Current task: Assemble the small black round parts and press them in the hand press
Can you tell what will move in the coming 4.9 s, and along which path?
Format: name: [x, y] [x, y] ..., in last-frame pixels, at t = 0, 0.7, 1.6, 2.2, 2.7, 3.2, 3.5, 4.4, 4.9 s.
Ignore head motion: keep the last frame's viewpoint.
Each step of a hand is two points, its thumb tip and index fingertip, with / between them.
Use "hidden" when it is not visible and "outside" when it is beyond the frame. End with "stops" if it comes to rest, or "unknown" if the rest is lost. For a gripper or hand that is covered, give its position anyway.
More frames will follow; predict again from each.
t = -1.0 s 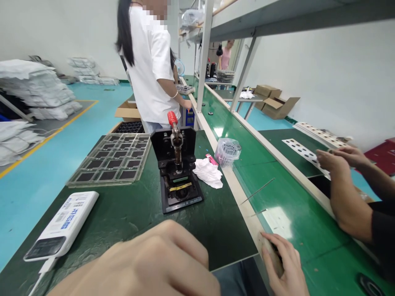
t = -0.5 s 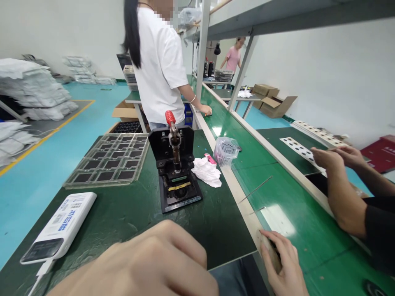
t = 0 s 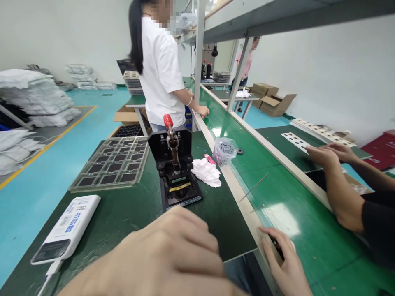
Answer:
small black round part: [239, 151] [241, 158] [229, 236] [196, 223] [161, 242] [132, 272] [113, 272] [193, 219] [186, 216]
thin metal pick tool: [254, 210] [254, 210] [254, 210] [254, 210] [247, 222] [188, 199] [185, 195] [220, 216] [217, 219]
left hand: [264, 294]/outside [237, 214]/[239, 217] [236, 234]/[240, 216] [245, 235]/[237, 210] [237, 235]/[236, 214] [242, 245]/[245, 228] [244, 246]/[245, 228] [239, 244]/[235, 218] [240, 244]/[237, 217]
right hand: [286, 239]/[283, 230] [258, 155]/[259, 152] [268, 235]/[261, 223] [284, 222]/[289, 213] [279, 216]/[281, 218] [218, 189]/[218, 189] [213, 184]/[215, 187] [244, 217]/[246, 225] [243, 221]/[244, 227]

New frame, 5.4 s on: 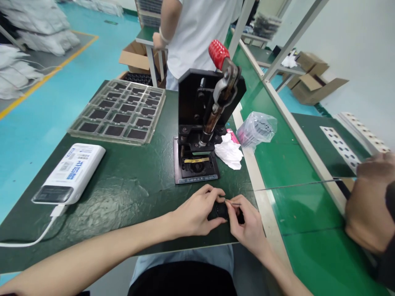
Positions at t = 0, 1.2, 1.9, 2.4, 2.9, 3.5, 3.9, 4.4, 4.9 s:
small black round part: [221, 210] [221, 211] [217, 209] [201, 165] [195, 167] [192, 168] stops
thin metal pick tool: [232, 203] [233, 206] [226, 202] [255, 200] [247, 199] [248, 196] [238, 206] [222, 222] hidden
red-handled press lever: [218, 53] [218, 53] [218, 53] [218, 53] [218, 53] [218, 53] [200, 59] [218, 140] hidden
left hand: [244, 222]/[248, 198] [246, 222]/[247, 199] [244, 218]/[246, 194] [229, 174]/[222, 165] [222, 172]/[215, 164] [223, 175]/[210, 161] [224, 177]/[202, 148] stops
right hand: [252, 205]/[250, 212] [257, 202]/[252, 203] [257, 198]/[254, 206] [278, 190]/[267, 193] [273, 189]/[262, 194] [277, 183]/[266, 180] [251, 23]/[247, 61] [241, 155]/[250, 155] unknown

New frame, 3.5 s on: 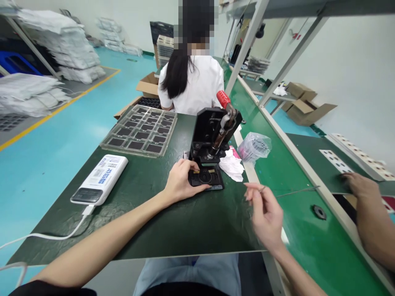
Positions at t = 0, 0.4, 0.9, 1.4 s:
thin metal pick tool: [254, 188] [251, 191] [245, 196] hidden
red-handled press lever: [223, 99] [223, 100] [232, 151] hidden
left hand: [230, 185]/[219, 171] [231, 187]/[212, 160] stops
right hand: [278, 189]/[269, 187] [253, 81]/[250, 98] [247, 164]/[254, 164] unknown

